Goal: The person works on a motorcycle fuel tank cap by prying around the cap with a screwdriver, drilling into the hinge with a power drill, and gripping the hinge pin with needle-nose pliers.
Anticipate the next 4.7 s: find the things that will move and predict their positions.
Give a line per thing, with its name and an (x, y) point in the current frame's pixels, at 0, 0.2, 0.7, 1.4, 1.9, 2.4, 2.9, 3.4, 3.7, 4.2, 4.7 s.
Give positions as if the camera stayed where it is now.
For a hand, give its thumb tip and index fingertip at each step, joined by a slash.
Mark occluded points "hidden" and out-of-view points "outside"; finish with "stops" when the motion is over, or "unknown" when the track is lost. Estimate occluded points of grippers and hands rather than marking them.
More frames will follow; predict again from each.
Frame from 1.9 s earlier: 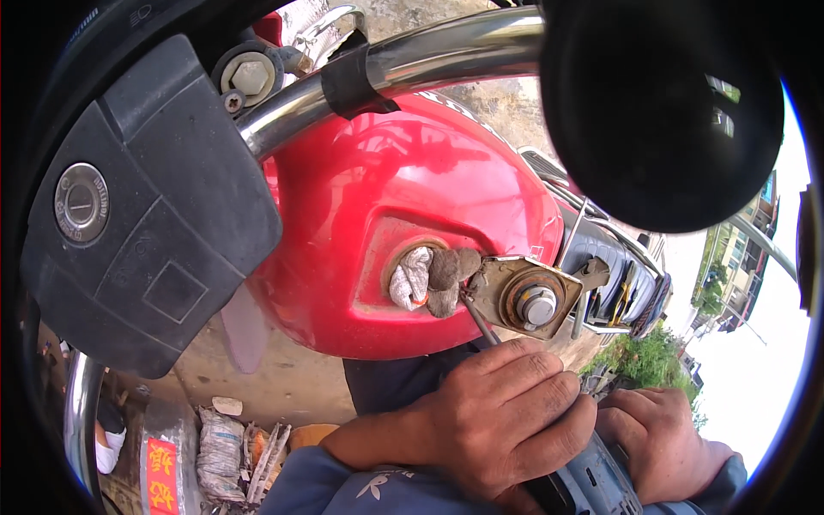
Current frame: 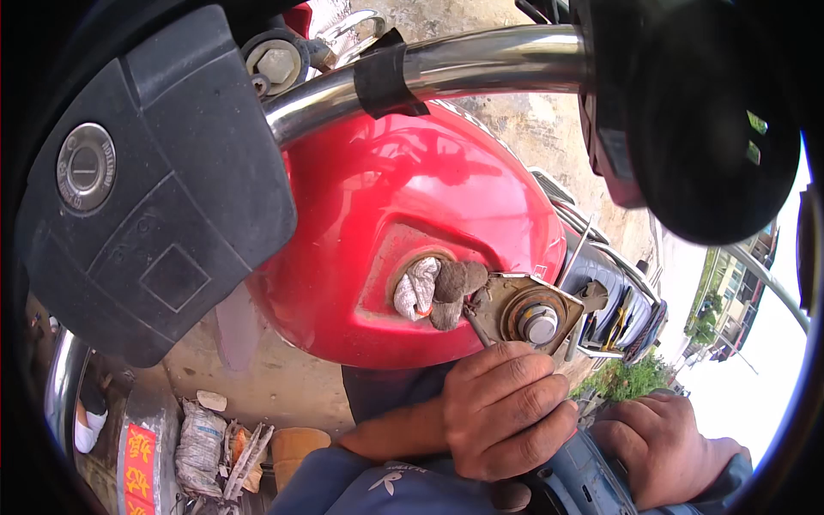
blue cordless power drill: (569, 466) (594, 489) (541, 466) (462, 409) (381, 327) stops
black-handled needle-nose pliers: hidden (604, 329) (604, 329) (604, 329) (604, 329) (604, 329) (604, 329) (604, 329) (604, 329) (592, 359) (385, 349)
left hand: (565, 415)/(568, 400) (575, 472)/(583, 388) (528, 468)/(515, 436) (276, 361)/(275, 366) (243, 369)/(241, 374) (236, 374)/(232, 371) (247, 394)/(250, 393) (297, 394)/(294, 391) (309, 387)/(299, 377) (473, 430)/(468, 397) (410, 376)/(399, 357)
right hand: (597, 464)/(599, 433) (596, 459)/(600, 422) (533, 470)/(526, 442) (453, 422)/(459, 407) (372, 332)/(380, 332) (415, 360)/(426, 349) (604, 310)/(628, 302) (605, 312)/(629, 302) (596, 302)/(610, 291) (582, 401)/(587, 391) (388, 432)/(360, 403)

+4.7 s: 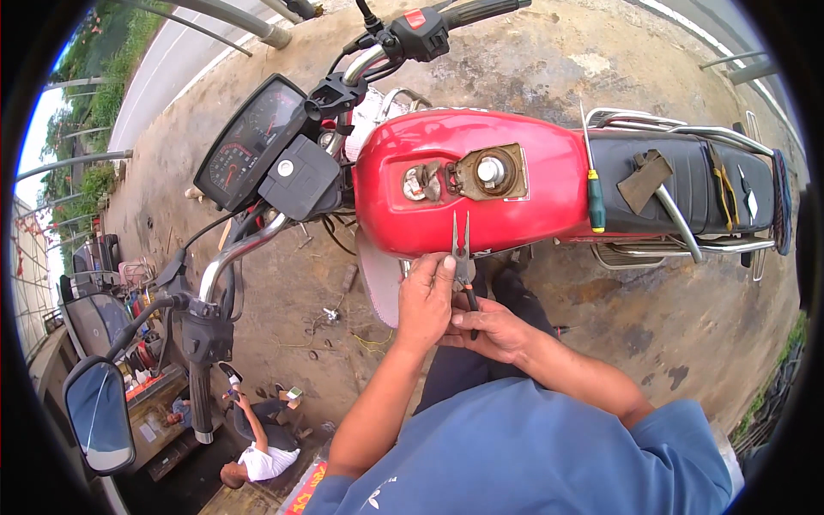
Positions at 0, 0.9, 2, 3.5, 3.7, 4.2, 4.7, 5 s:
black-handled needle-nose pliers: (463, 273) (431, 237) (436, 247) (439, 253) (467, 255) (439, 248) (428, 249) (432, 250)
left hand: (450, 260)/(454, 261) (422, 225)/(425, 210) (422, 319)/(420, 249) (413, 292)/(414, 254) (464, 313)/(449, 265) (403, 274)/(412, 249) (387, 270)/(398, 247) (396, 279)/(400, 249)
right hand: (454, 315)/(436, 300) (394, 270)/(378, 265) (401, 263)/(383, 261) (420, 264)/(401, 266) (455, 271)/(441, 286) (423, 259)/(400, 260) (406, 259)/(382, 258) (410, 261)/(386, 258)

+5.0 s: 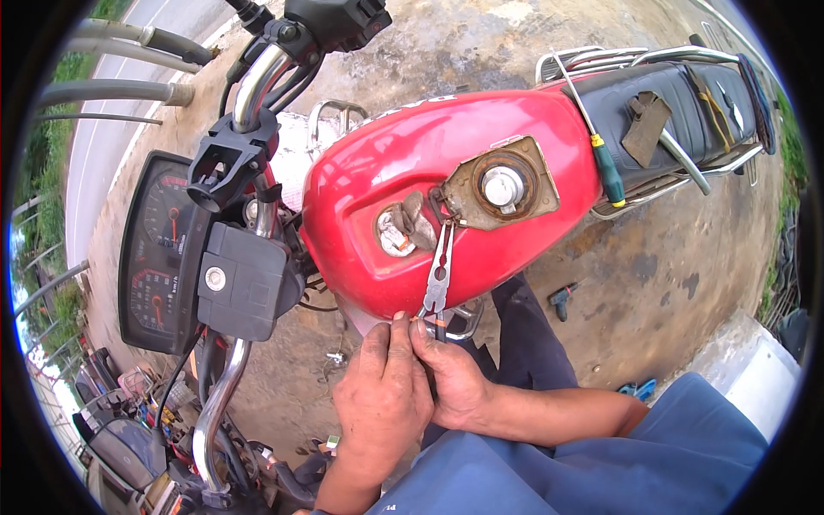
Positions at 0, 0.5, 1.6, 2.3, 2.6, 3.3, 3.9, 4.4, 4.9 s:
black-handled needle-nose pliers: (435, 291) (481, 279) (449, 289) (464, 287) (448, 289) (456, 288) (431, 285) (441, 291) (448, 292)
left hand: (412, 355)/(403, 317) (512, 360)/(474, 312) (427, 356)/(418, 319) (458, 358)/(444, 320) (432, 353)/(423, 324) (447, 345)/(444, 323) (400, 339)/(402, 316) (418, 346)/(414, 322) (439, 346)/(432, 328)
right hand: (419, 324)/(388, 331) (488, 307)/(471, 333) (442, 318)/(407, 330) (462, 319)/(436, 336) (439, 319)/(413, 329) (453, 317)/(432, 346) (418, 314)/(381, 325) (434, 328)/(406, 337) (445, 315)/(417, 342)

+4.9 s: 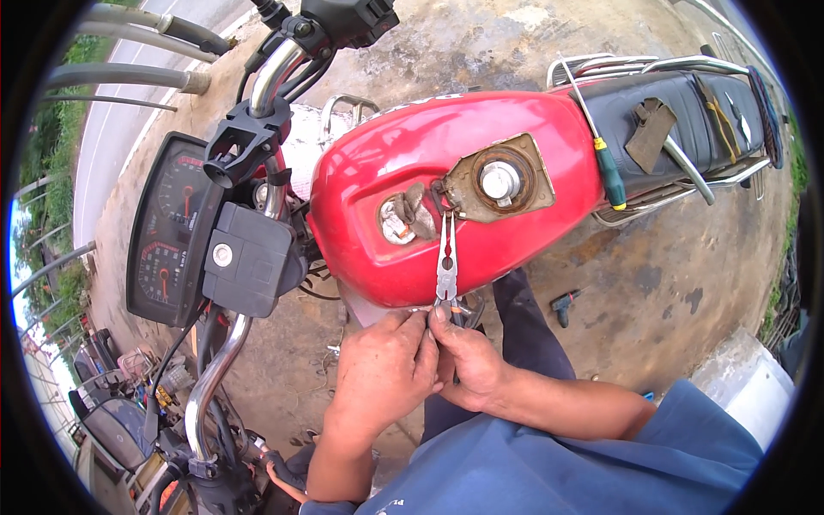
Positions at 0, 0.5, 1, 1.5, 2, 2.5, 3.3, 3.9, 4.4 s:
black-handled needle-nose pliers: (447, 282) (458, 280) (463, 279) (451, 280) (486, 272) (441, 279) (442, 278) (488, 268) (436, 276)
left hand: (435, 334)/(429, 316) (445, 337)/(440, 314) (457, 336)/(453, 325) (431, 337)/(428, 317) (494, 328)/(486, 310) (412, 332)/(414, 312) (413, 332)/(413, 313) (497, 323)/(494, 309) (401, 328)/(406, 312)
right hand: (442, 304)/(414, 330) (454, 311)/(426, 330) (459, 309)/(450, 342) (447, 308)/(413, 326) (489, 298)/(492, 341) (429, 304)/(399, 333) (432, 306)/(396, 321) (498, 295)/(498, 341) (423, 303)/(392, 327)

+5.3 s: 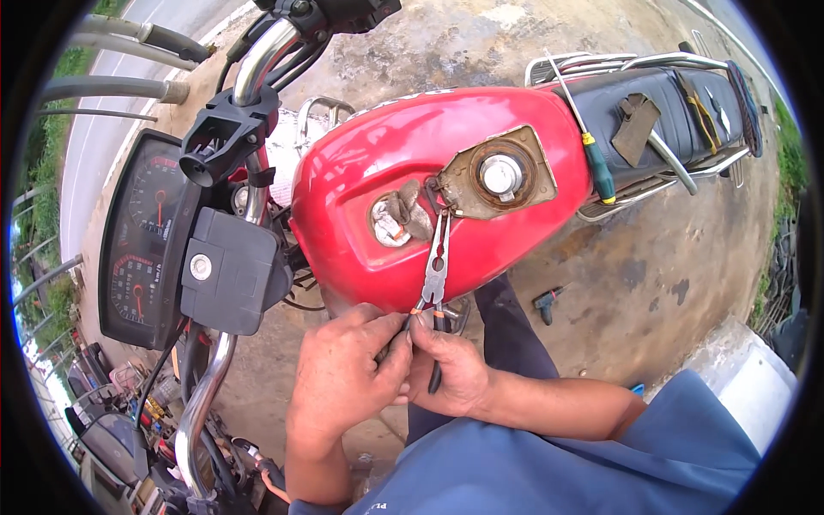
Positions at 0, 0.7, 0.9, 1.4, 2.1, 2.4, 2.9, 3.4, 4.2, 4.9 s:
black-handled needle-nose pliers: (434, 281) (444, 281) (444, 280) (468, 275) (474, 273) (437, 281) (481, 271) (490, 262) (500, 254) (482, 270)
left hand: (410, 338)/(407, 319) (424, 340)/(419, 321) (419, 338)/(422, 315) (467, 340)/(461, 313) (486, 331)/(479, 323) (413, 337)/(410, 319) (492, 329)/(485, 305) (515, 320)/(505, 303) (532, 307)/(522, 288) (493, 320)/(489, 306)
right hand: (423, 310)/(398, 342) (440, 311)/(406, 338) (438, 310)/(416, 349) (480, 300)/(453, 344) (490, 302)/(479, 354) (427, 308)/(402, 341) (495, 300)/(488, 349) (504, 285)/(512, 338) (517, 270)/(532, 326) (494, 292)/(492, 344)

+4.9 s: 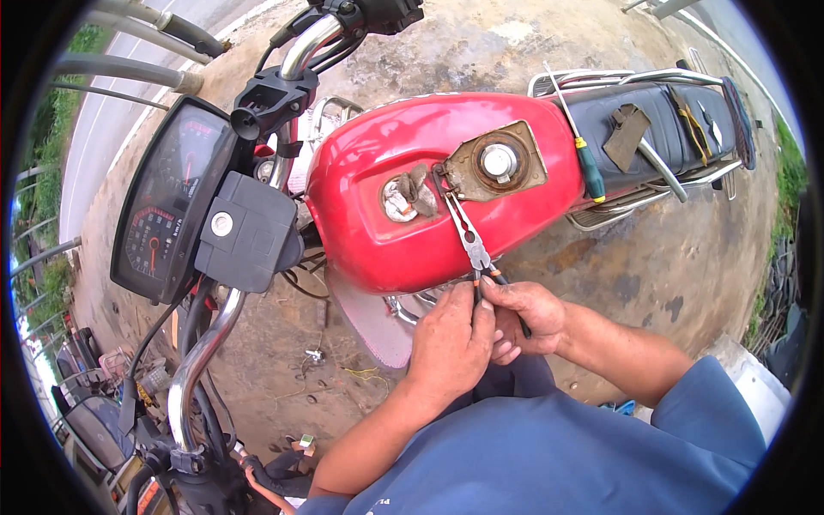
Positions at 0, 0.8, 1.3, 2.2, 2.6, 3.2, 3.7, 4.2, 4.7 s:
black-handled needle-nose pliers: (476, 254) (474, 253) (450, 261) (441, 243) (458, 264) (467, 255) (449, 259) (494, 240) (458, 259)
left hand: (486, 300)/(482, 289) (484, 303)/(479, 287) (434, 314)/(431, 295) (446, 300)/(442, 286) (452, 315)/(445, 300) (478, 308)/(470, 297) (435, 314)/(428, 289) (522, 289)/(512, 273) (454, 308)/(445, 296)
right hand: (487, 275)/(485, 324) (481, 274)/(479, 319) (450, 282)/(420, 315) (444, 264)/(436, 307) (460, 301)/(433, 313) (476, 276)/(469, 324) (447, 287)/(417, 310) (514, 254)/(516, 312) (462, 281)/(432, 312)

